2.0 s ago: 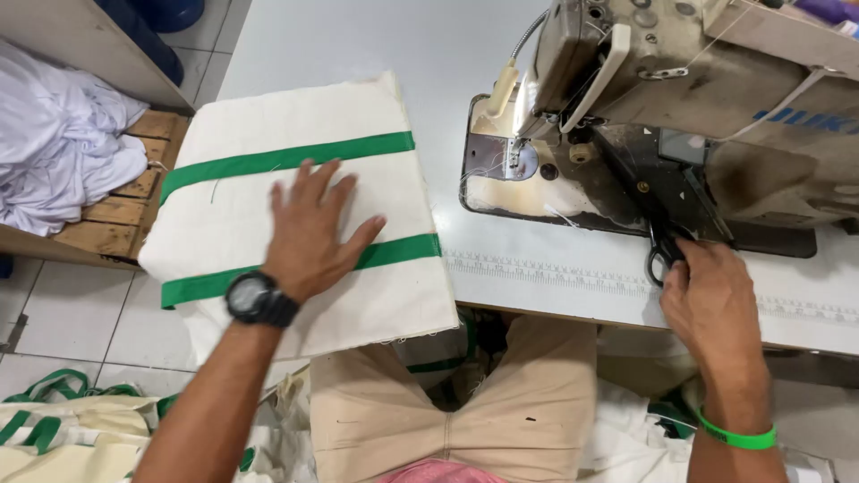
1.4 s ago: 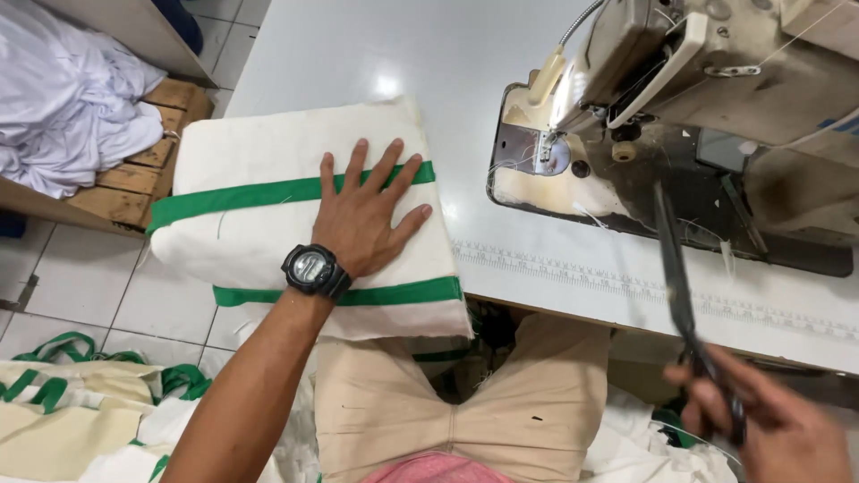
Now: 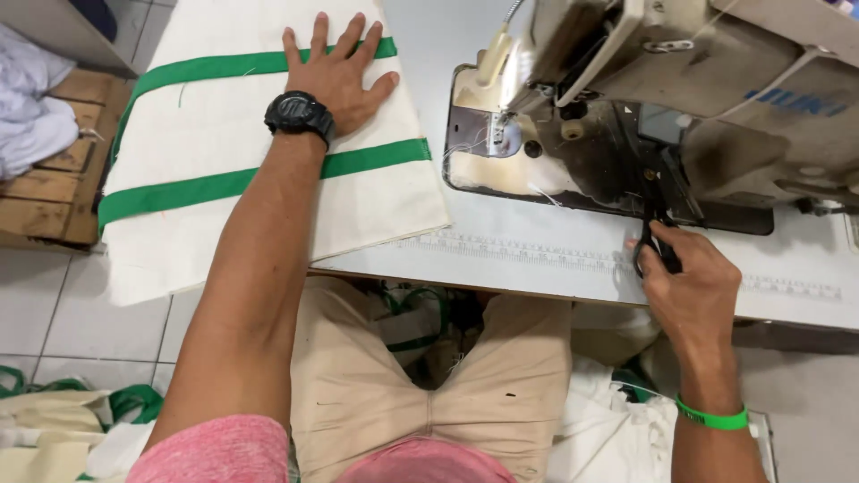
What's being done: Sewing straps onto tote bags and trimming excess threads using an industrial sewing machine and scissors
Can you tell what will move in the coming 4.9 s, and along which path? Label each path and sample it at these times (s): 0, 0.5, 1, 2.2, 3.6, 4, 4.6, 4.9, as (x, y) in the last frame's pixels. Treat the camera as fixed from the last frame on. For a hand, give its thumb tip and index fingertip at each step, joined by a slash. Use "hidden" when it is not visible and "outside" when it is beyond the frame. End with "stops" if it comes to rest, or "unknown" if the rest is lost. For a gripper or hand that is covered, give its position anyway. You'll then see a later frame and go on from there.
white tote bag with green straps: (268, 134) (272, 127) (328, 163) stops
black scissors: (652, 201) (632, 197) (632, 196) (632, 196) (585, 282) (539, 291) (432, 313) (436, 308)
left hand: (394, 74)/(376, 19) (392, 199)/(367, 140) (132, 238)/(128, 197) (196, 310)/(201, 322) (237, 318)/(236, 308) (208, 329)/(197, 312) (220, 304)/(222, 311) (200, 310)/(202, 317)
right hand: (647, 249)/(653, 227) (642, 252)/(645, 226) (637, 287)/(616, 252) (629, 237)/(625, 227) (624, 338)/(605, 304) unknown

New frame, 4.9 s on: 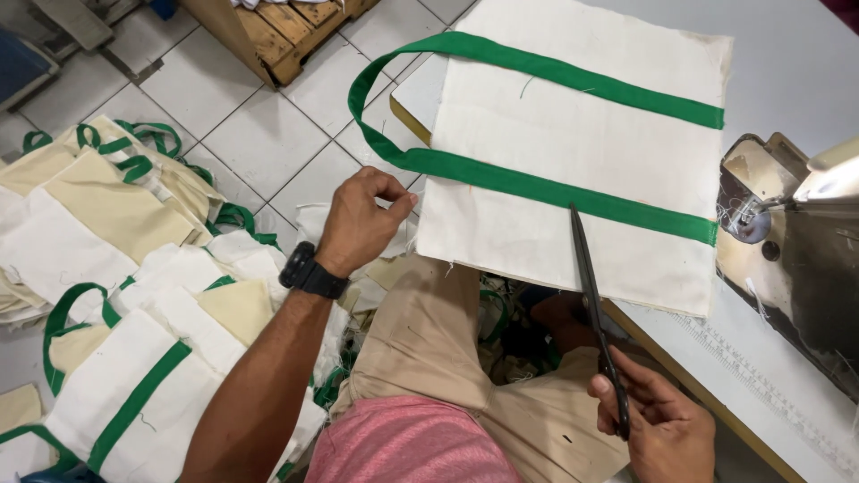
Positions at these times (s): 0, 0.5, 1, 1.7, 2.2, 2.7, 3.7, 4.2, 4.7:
black scissors: (599, 329) (594, 325) (594, 323) (549, 333) (501, 293) (494, 269) hidden hidden hidden
left hand: (411, 197)/(406, 203) (391, 178)/(388, 166) (416, 203)/(405, 183) (416, 199)/(414, 201) (408, 193)/(414, 194) (409, 193)/(411, 197) (394, 188)/(388, 164) (414, 197)/(422, 199) (420, 254)/(411, 262)
right hand: (601, 379)/(612, 347) (598, 378)/(610, 348) (598, 378)/(608, 347) (567, 409)/(563, 368) (505, 337)/(505, 322) (486, 302)/(486, 291) unknown

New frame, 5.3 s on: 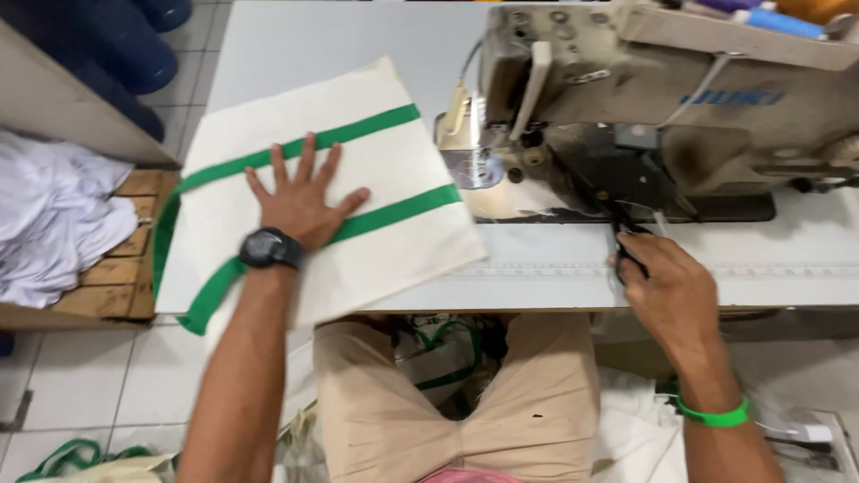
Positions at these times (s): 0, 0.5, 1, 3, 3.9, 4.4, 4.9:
white tote bag with green straps: (322, 201) (311, 189) (290, 219) (664, 352) stops
black scissors: (607, 204) (607, 204) (622, 225) stops
left hand: (369, 192)/(339, 145) (465, 209)/(448, 164) (459, 281)/(426, 216) unknown
right hand: (632, 260)/(625, 236) (627, 260)/(625, 234) (477, 257)/(473, 231) (593, 418)/(593, 401) (465, 405)/(463, 398) (462, 402)/(459, 391) (447, 394)/(447, 378)

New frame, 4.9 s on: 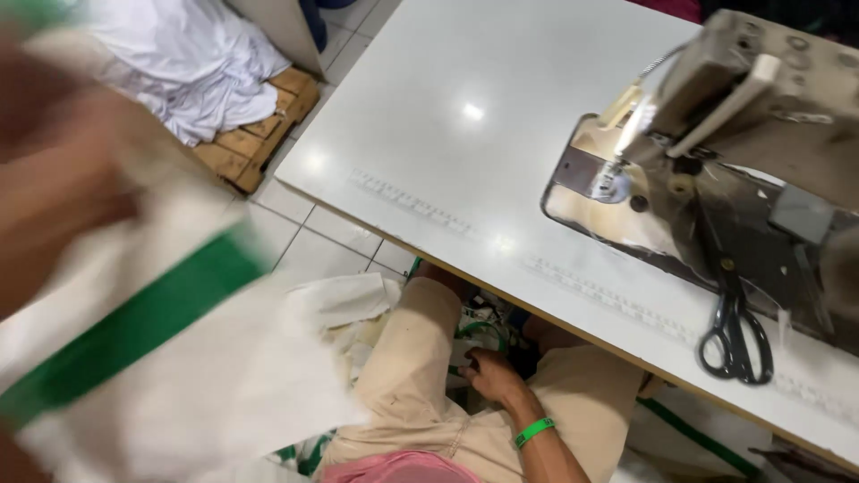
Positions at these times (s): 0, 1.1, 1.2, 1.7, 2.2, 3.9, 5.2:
white tote bag with green straps: hidden (413, 175) (416, 172) (393, 169) (415, 169) stops
right hand: (459, 370)/(465, 358) (506, 277)/(516, 264) (508, 274)/(519, 261) (619, 236)/(623, 221) (600, 260)/(605, 249) outside outside

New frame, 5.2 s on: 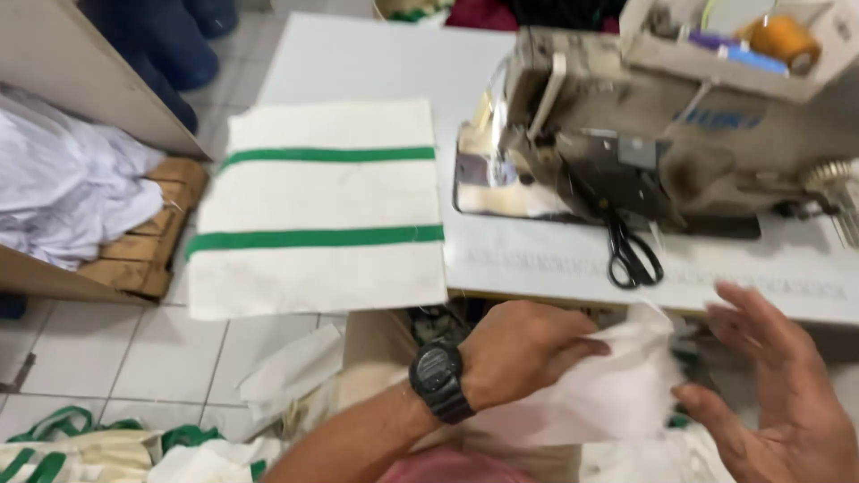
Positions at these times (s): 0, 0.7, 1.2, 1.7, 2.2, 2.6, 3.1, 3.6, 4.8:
black scissors: (613, 221) (613, 221) (613, 221) (613, 221) (613, 221) (613, 221) (613, 221) (610, 232) (527, 286)
plain white fabric piece: (604, 389) (594, 376) (532, 324) (525, 349) (478, 284) (440, 257) stops
left hand: (604, 352)/(594, 340) (425, 335)/(400, 368) (373, 273)/(375, 285) (503, 328)/(506, 330) (419, 220)/(408, 235) (490, 233)/(487, 198) (491, 240)/(497, 201) (505, 257)/(500, 206) (497, 247)/(490, 199)
right hand: (686, 385)/(755, 289) (763, 296)/(748, 287) (709, 338)/(692, 316) (523, 321)/(513, 278) (575, 229)/(576, 207) (520, 186)/(522, 173) (599, 255)/(597, 229) (612, 281)/(626, 242) (506, 342)/(535, 322)

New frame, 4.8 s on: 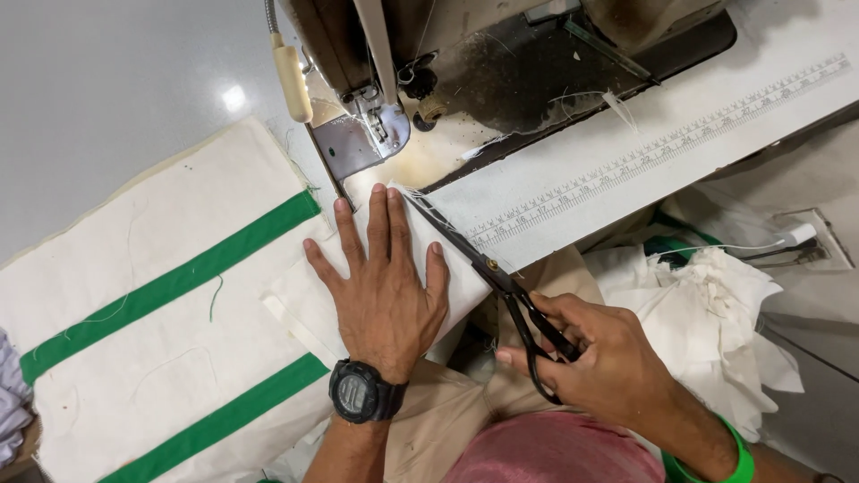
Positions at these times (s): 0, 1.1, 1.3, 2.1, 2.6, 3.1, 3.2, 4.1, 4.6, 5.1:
black scissors: (497, 275) (485, 252) (485, 249) (519, 216) (559, 109) stops
white tote bag with green straps: (181, 329) (181, 329) (181, 329) (181, 329) (181, 329) (181, 329) (181, 329) (181, 329) (132, 261) (166, 396)
plain white fabric piece: (383, 284) (383, 284) (383, 284) (383, 284) (374, 284) (371, 282) (369, 277) (368, 268) (350, 275) (350, 292)
left hand: (435, 246)/(391, 189) (437, 245)/(387, 189) (437, 245)/(387, 191) (436, 249)/(388, 194) (425, 229)/(387, 162) (432, 235)/(380, 168) (427, 226)/(378, 154) (419, 211)/(362, 138) (227, 60)/(191, 11) outside
right hand: (505, 356)/(525, 305) (482, 326)/(505, 287) (486, 324)/(508, 277) (506, 276)/(529, 244) (600, 174)/(579, 124) (429, 250)/(410, 221) (422, 240)/(406, 201) (410, 196)/(394, 152) (383, 324)/(372, 299) (370, 357)/(357, 334)

